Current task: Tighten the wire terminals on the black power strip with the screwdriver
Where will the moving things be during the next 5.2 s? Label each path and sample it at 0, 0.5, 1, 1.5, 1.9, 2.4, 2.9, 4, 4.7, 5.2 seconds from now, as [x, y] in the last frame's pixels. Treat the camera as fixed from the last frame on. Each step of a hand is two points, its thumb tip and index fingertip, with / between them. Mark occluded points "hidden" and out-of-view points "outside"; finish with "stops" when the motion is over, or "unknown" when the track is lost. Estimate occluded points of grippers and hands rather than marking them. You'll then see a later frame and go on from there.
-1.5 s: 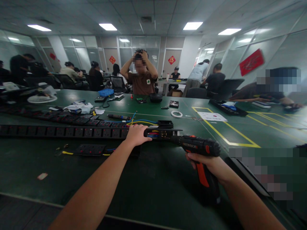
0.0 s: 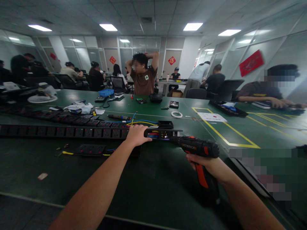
right hand: [186, 155]/[190, 160] [187, 154]/[186, 155] [189, 156]/[183, 148] [188, 158]/[185, 154] [187, 157]/[186, 156] [187, 158]/[187, 158] [188, 158]/[186, 155] [187, 155]/[186, 156] [186, 156]/[188, 160] [186, 156]/[190, 162]

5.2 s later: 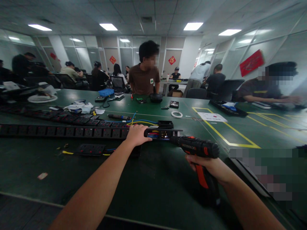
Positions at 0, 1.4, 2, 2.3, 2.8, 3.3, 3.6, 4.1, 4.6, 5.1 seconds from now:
right hand: [186, 156]/[190, 162] [190, 157]/[184, 151] [188, 159]/[188, 160] [188, 159]/[188, 160] [188, 159]/[188, 158] [189, 160]/[186, 158] [189, 160]/[185, 156] [188, 159]/[187, 158] stops

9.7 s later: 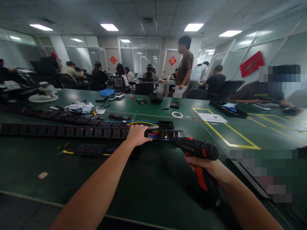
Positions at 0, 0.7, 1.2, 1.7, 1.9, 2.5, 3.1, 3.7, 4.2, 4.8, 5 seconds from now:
right hand: [186, 158]/[187, 160] [187, 158]/[189, 162] [187, 158]/[185, 154] [188, 158]/[186, 154] [187, 158]/[187, 159] [187, 158]/[188, 160] [186, 158]/[187, 160] [187, 158]/[185, 157] [186, 158]/[187, 160] [186, 158]/[188, 162] [186, 158]/[189, 163]

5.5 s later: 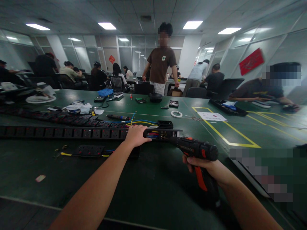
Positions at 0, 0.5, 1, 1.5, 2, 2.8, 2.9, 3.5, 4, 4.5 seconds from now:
right hand: [187, 159]/[185, 158] [187, 158]/[184, 155] [187, 158]/[184, 153] [187, 158]/[183, 155] [187, 158]/[188, 160] [186, 160]/[189, 163] [187, 159]/[187, 160] [187, 159]/[185, 158] [187, 160]/[188, 161] [187, 160]/[188, 162]

